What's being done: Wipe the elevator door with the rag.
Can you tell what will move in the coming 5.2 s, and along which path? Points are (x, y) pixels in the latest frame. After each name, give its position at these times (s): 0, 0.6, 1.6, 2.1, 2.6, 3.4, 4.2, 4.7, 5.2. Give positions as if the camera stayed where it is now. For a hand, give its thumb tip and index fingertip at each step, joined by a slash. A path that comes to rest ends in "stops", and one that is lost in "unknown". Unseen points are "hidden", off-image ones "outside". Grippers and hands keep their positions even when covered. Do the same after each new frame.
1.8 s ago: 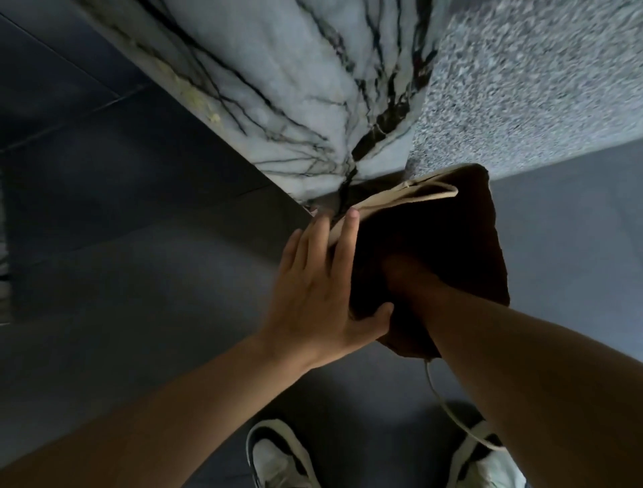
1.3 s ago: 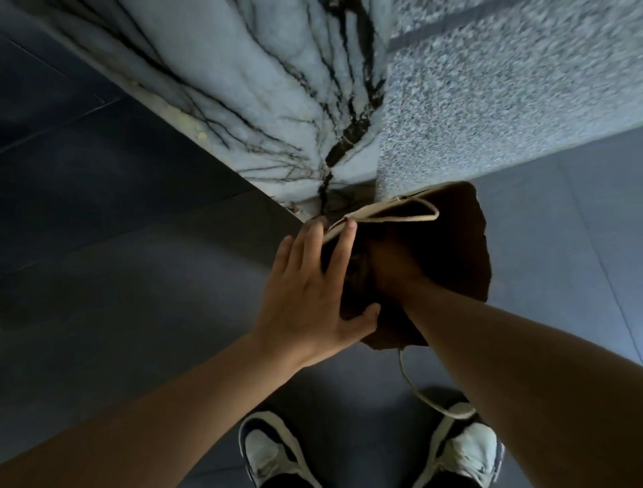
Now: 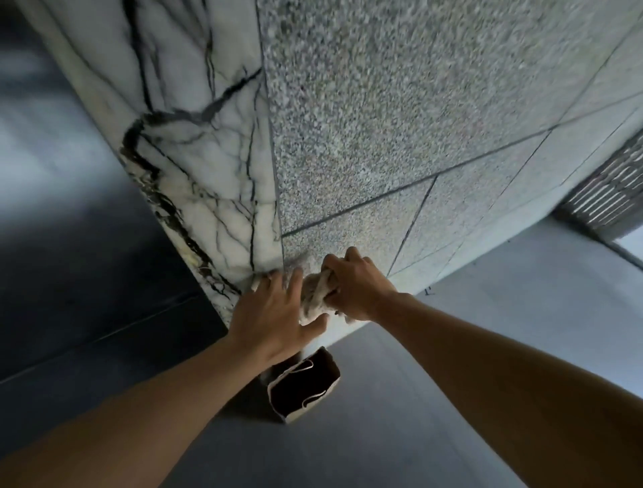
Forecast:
crumpled off-white rag: (315, 296) (325, 197) hidden hidden hidden hidden hidden hidden hidden
left hand: (327, 313)/(297, 263) (297, 223)/(204, 100) unknown
right hand: (325, 296)/(324, 271) (346, 194)/(315, 105) unknown

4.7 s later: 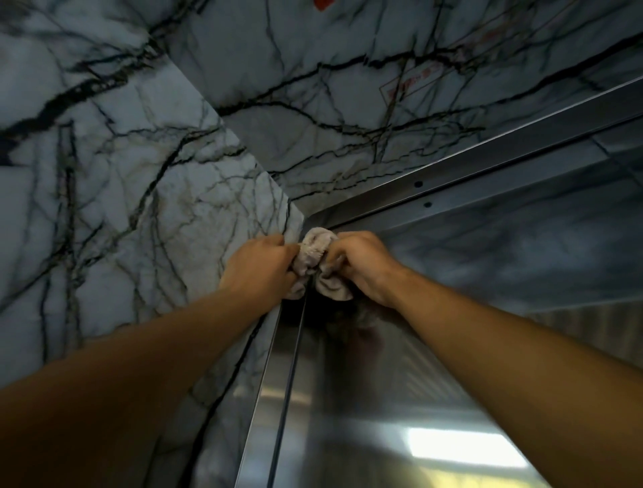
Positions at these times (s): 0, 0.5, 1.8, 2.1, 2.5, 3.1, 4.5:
crumpled off-white rag: (316, 262) (327, 250) (317, 231) (318, 223) (315, 226) (311, 237) (290, 348)
left hand: (297, 270)/(289, 259) (318, 252)/(326, 249) (288, 260)/(285, 225) (293, 262)/(285, 227) (291, 273)/(288, 229) (287, 280)/(283, 234) (240, 429)/(246, 344)
right hand: (324, 266)/(322, 261) (313, 249)/(322, 228) (325, 220)/(325, 217) (309, 223)/(312, 226) (299, 235)/(320, 217) (301, 264)/(308, 231) (277, 396)/(286, 336)

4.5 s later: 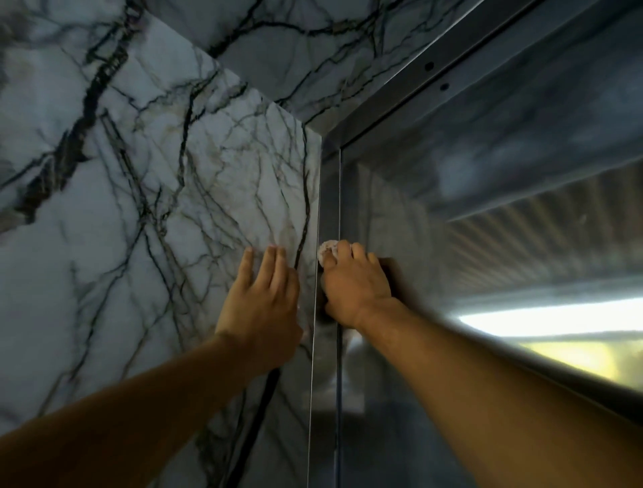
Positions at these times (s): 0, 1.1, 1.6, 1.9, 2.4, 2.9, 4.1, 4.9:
crumpled off-white rag: (332, 255) (335, 418) outside outside outside outside outside hidden
left hand: (305, 313)/(295, 256) outside/(294, 462) outside outside outside outside unknown
right hand: (329, 290)/(326, 246) (334, 461)/(330, 422) outside outside outside outside outside unknown

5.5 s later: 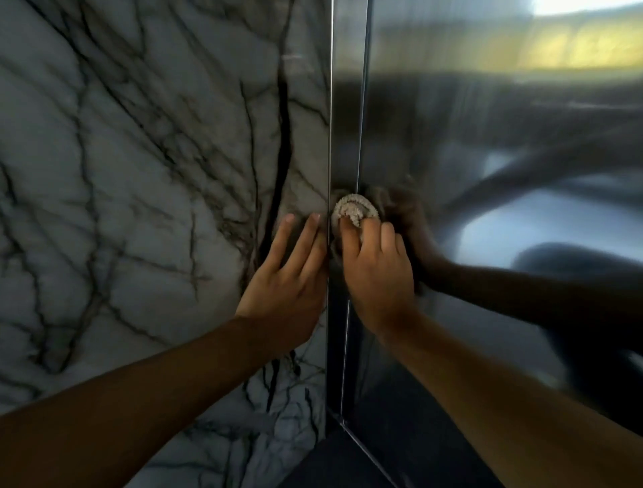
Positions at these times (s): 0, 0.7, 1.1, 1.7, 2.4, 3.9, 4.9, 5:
crumpled off-white rag: (354, 214) (341, 361) (343, 404) (378, 249) hidden hidden hidden hidden
left hand: (323, 283)/(319, 236) (321, 390)/(324, 343) (329, 415)/(334, 366) (368, 248)/(365, 170) unknown
right hand: (354, 232)/(353, 220) (344, 387)/(347, 358) (347, 443)/(348, 398) (368, 288)/(372, 242) unknown

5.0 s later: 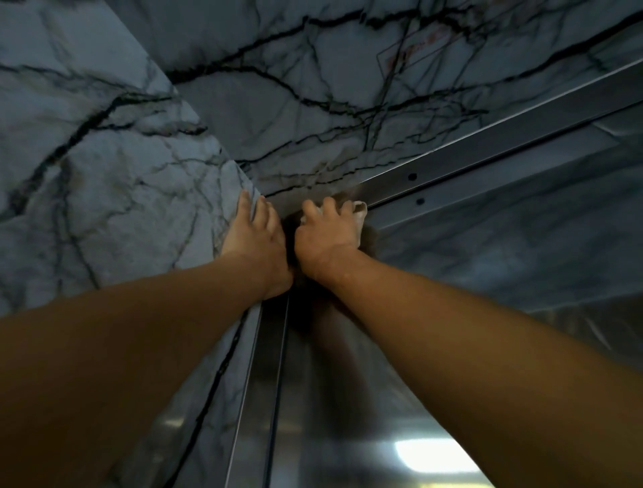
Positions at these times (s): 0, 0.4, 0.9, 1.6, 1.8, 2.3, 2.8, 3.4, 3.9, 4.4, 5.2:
crumpled off-white rag: (347, 216) (397, 199) (477, 164) (637, 103) outside outside outside outside outside outside outside
left hand: (296, 258)/(279, 209) (335, 263)/(306, 233) (438, 212)/(413, 229) (591, 157)/(537, 166) outside/(592, 154) outside outside outside outside/(588, 147) outside outside
right hand: (301, 238)/(304, 232) (361, 216)/(366, 209) (451, 189)/(448, 177) (609, 136)/(604, 112) outside outside outside outside outside/(641, 92) outside outside

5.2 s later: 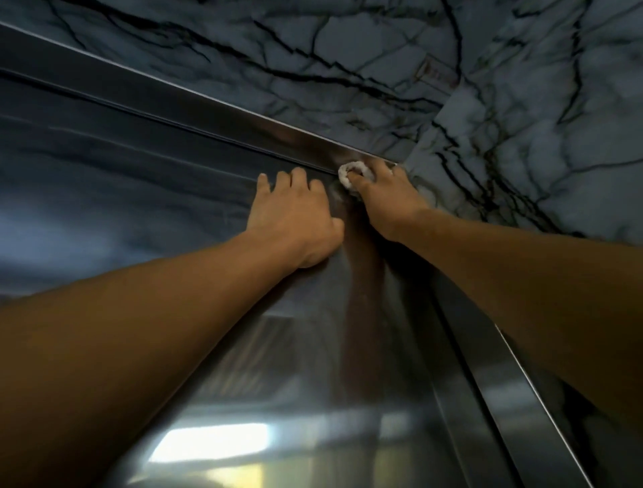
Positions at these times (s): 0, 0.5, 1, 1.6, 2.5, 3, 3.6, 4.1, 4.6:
crumpled off-white rag: (356, 176) (361, 181) (372, 201) (393, 249) (436, 335) (474, 435) outside outside hidden
left hand: (336, 217)/(308, 192) (331, 218)/(302, 191) (336, 243)/(305, 214) (355, 311)/(317, 248) outside/(388, 369) outside/(409, 469) outside unknown
right hand: (369, 196)/(353, 168) (372, 212)/(363, 178) (372, 228)/(376, 200) (396, 287)/(395, 245) (435, 392)/(438, 327) outside/(475, 420) outside outside unknown

